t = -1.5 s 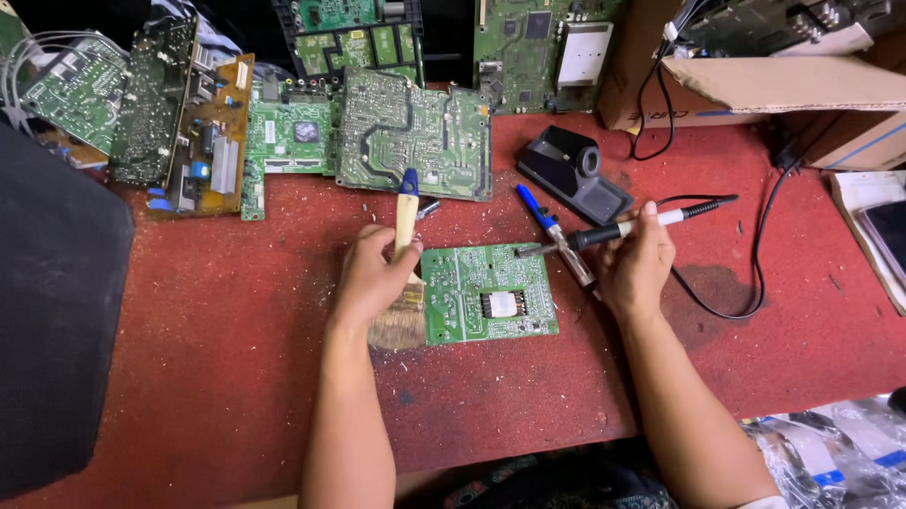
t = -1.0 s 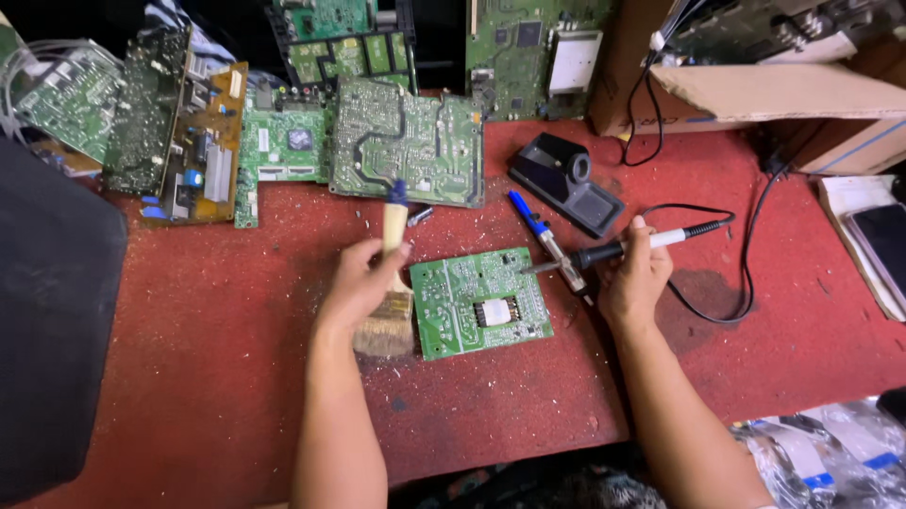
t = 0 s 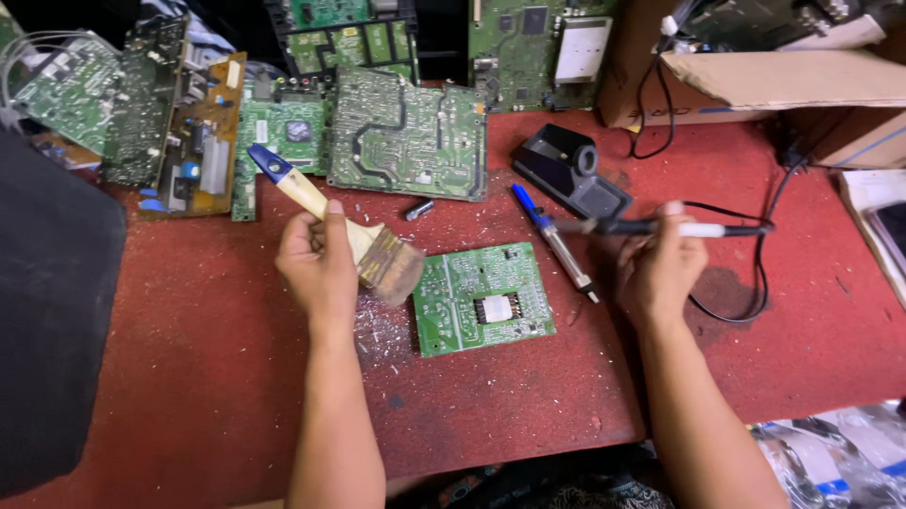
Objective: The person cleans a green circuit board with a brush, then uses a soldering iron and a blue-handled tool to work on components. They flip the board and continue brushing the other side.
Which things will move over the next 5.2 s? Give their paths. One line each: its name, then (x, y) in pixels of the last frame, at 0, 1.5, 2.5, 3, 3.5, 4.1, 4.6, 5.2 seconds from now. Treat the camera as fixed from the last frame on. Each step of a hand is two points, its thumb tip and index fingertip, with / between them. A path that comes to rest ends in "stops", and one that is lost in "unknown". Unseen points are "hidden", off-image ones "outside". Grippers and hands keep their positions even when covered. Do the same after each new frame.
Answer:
paintbrush with cream handle and blue tip: (345, 232) (567, 257) (523, 291) (565, 259) (527, 306) (585, 289) (545, 290) (573, 270)
green circuit board with white center component: (483, 298) (481, 299) (480, 292) (468, 265) (463, 255) (459, 256) (459, 265) (481, 287)
black and white soldering iron: (657, 228) (627, 167) stops
left hand: (334, 207)/(336, 216) (449, 370)/(412, 240) (456, 360)/(408, 226) (450, 331)/(394, 219) (445, 322)/(389, 218) (445, 326)/(387, 220) (450, 339)/(392, 222) (456, 360)/(415, 232)
right hand: (671, 205)/(656, 223) (594, 252)/(591, 246) (538, 284)/(537, 278) (581, 267)/(586, 263) (546, 321)/(547, 321) (611, 302)/(609, 319) (565, 303)/(569, 297) (586, 283)/(585, 282)

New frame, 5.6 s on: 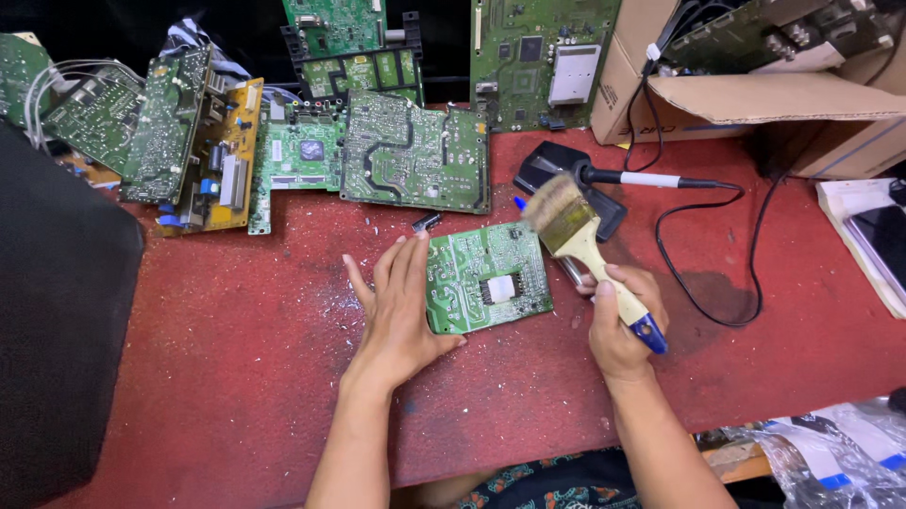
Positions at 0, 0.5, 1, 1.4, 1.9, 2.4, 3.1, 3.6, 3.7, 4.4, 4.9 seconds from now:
paintbrush with cream handle and blue tip: (595, 260) (598, 269) (600, 290) (589, 290) (587, 311) (601, 319) (512, 309) (501, 321) (530, 308) (550, 316) (528, 305)
green circuit board with white center component: (486, 279) (487, 278) (482, 275) (482, 271) (479, 269) (481, 269) (483, 268) (480, 269) (478, 270) (478, 292) (477, 297)
left hand: (459, 349)/(424, 233) (457, 343)/(427, 235) (456, 342)/(423, 232) (455, 339)/(421, 231) (452, 333)/(422, 232) (453, 333)/(423, 232) (467, 337)/(416, 229) (473, 336)/(409, 231) (470, 335)/(411, 231) (467, 356)/(420, 240) (458, 374)/(408, 244)
right hand: (609, 282)/(610, 274) (625, 284)/(617, 280) (622, 292)/(616, 296) (603, 299)/(599, 296) (603, 325)/(598, 320) (609, 329)/(609, 327) (524, 344)/(520, 321) (515, 347)/(507, 326) (545, 324)/(539, 315) (565, 325)/(556, 314) (542, 318)/(537, 306)

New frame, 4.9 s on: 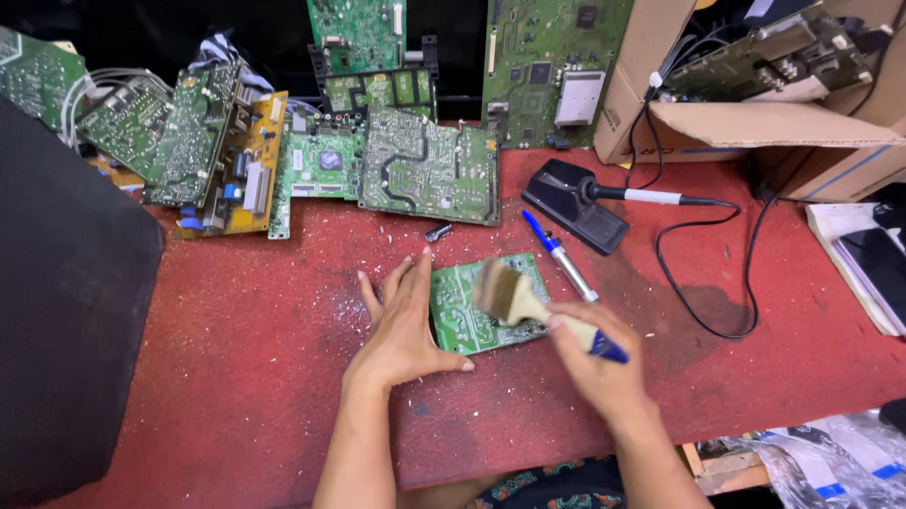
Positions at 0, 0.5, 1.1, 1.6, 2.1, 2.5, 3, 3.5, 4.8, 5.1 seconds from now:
paintbrush with cream handle and blue tip: (541, 311) (503, 295) (539, 298) (585, 285) (607, 304) (613, 320) (598, 301) (592, 337) (608, 311) (571, 307)
right hand: (553, 324)/(549, 312) (513, 315)/(508, 303) (552, 312)/(546, 299) (598, 290)/(593, 284) (616, 307)/(614, 299) (624, 323)/(620, 316) (604, 311)/(603, 304) (605, 344)/(600, 330) (618, 324)/(615, 313) (581, 324)/(578, 313)

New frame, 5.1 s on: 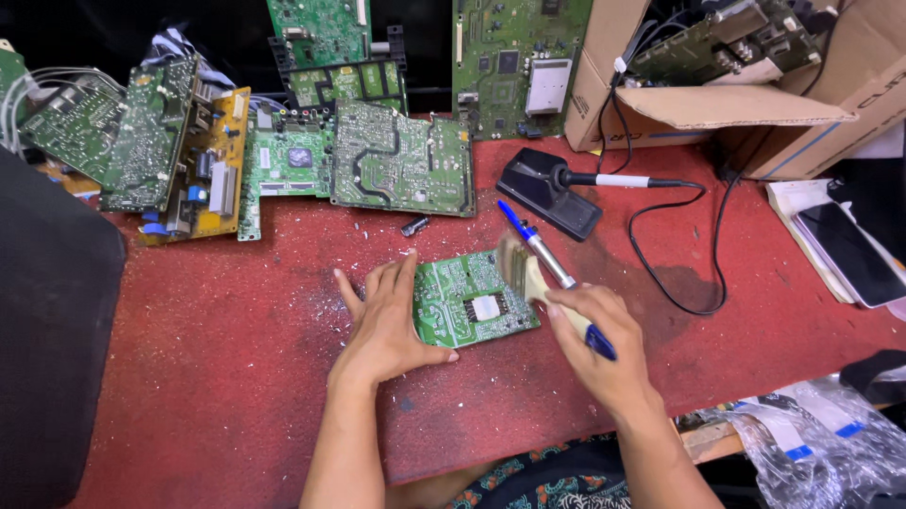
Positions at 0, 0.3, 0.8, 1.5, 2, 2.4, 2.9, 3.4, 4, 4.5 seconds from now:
paintbrush with cream handle and blue tip: (546, 294) (568, 275) (461, 289) (388, 238) (414, 249) (439, 253) (523, 169) (335, 189) (326, 227) (326, 227)
blue and silver desoldering pump: (537, 245) (537, 245) (537, 245) (536, 238) (464, 202) (383, 201) (346, 218) (327, 217) (381, 226) (389, 211)
left hand: (454, 362)/(411, 253) (471, 357)/(414, 248) (463, 293)/(468, 272) (399, 228)/(403, 209) (416, 228)/(443, 214) (455, 244)/(465, 210) (399, 226)/(398, 187) (409, 231)/(355, 185) (390, 224)/(388, 202) (389, 219)/(387, 193)
right hand: (557, 310)/(554, 299) (574, 284)/(571, 272) (459, 318)/(463, 287) (534, 257)/(540, 238) (487, 236)/(493, 205) (436, 287)/(443, 264) (503, 185)/(518, 187) (348, 187)/(344, 178) (594, 199)/(598, 203) (618, 166)/(606, 186)

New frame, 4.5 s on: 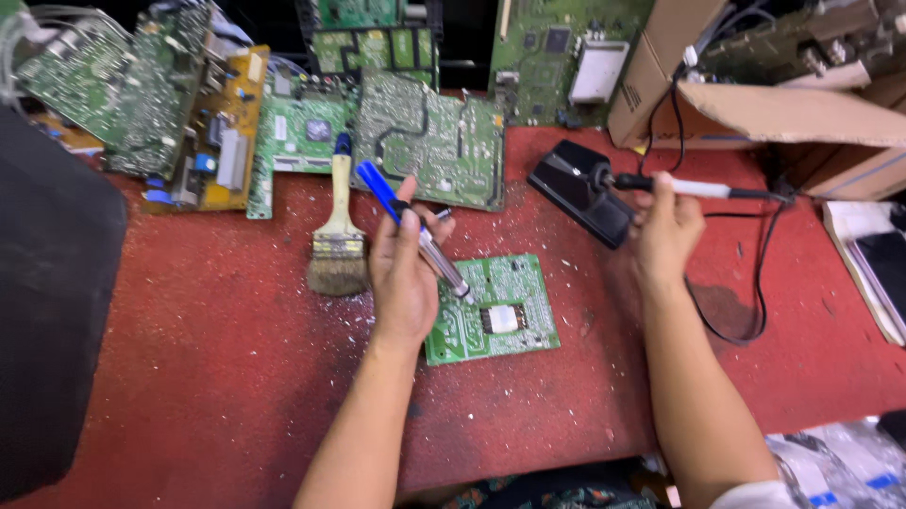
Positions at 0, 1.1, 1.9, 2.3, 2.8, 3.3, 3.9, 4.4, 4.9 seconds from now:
black and white soldering iron: (661, 185) (601, 244) (604, 250) (587, 268) (556, 282) (547, 283) stops
blue and silver desoldering pump: (418, 233) (378, 252) (380, 231) stops
left hand: (409, 216)/(410, 184) (331, 226)/(377, 229) (345, 219)/(381, 209) (342, 218)/(378, 210) (356, 216)/(384, 209) (362, 217)/(387, 210) stops
right hand: (665, 172)/(648, 192) (605, 243)/(581, 229) (605, 247)/(584, 239) (581, 263)/(576, 257) (551, 282)/(547, 271) (544, 284)/(539, 274) (543, 282)/(538, 275) (540, 283)/(537, 276) (536, 284)/(534, 275)

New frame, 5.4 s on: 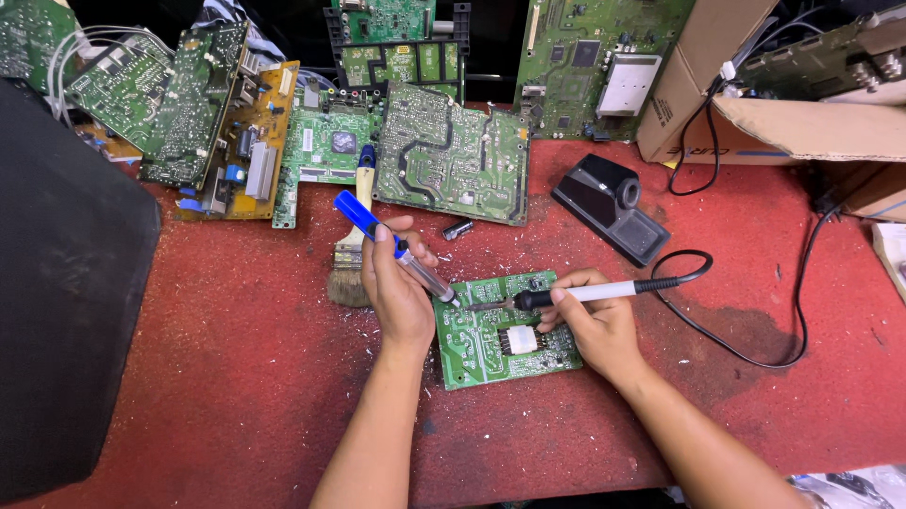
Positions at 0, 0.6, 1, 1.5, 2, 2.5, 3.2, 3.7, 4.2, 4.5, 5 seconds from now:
black and white soldering iron: (562, 294) (566, 296) (567, 296) (566, 297) (559, 300) (557, 314) (584, 293) (622, 279) (608, 287) (610, 288) (592, 288)
blue and silver desoldering pump: (401, 252) (402, 251) (404, 252) (404, 252) (404, 252) (405, 254) (417, 250) (476, 276) (356, 280) (352, 269) (377, 258)
left hand: (380, 230)/(406, 223) (384, 233)/(409, 224) (384, 232)/(409, 224) (385, 233)/(412, 225) (387, 231)/(412, 225) (389, 233)/(414, 226) (427, 236)/(439, 228) (492, 271)/(488, 244) (313, 263)/(379, 285) (323, 245)/(326, 206) (371, 241)/(368, 214)
right hand: (556, 292)/(553, 288) (564, 289)/(560, 288) (564, 289)/(560, 287) (561, 291)/(559, 289) (553, 295)/(553, 293) (544, 313)/(545, 305) (583, 286)/(577, 284) (624, 271)/(620, 270) (606, 277)/(601, 276) (608, 279)/(602, 277) (589, 280)/(581, 275)

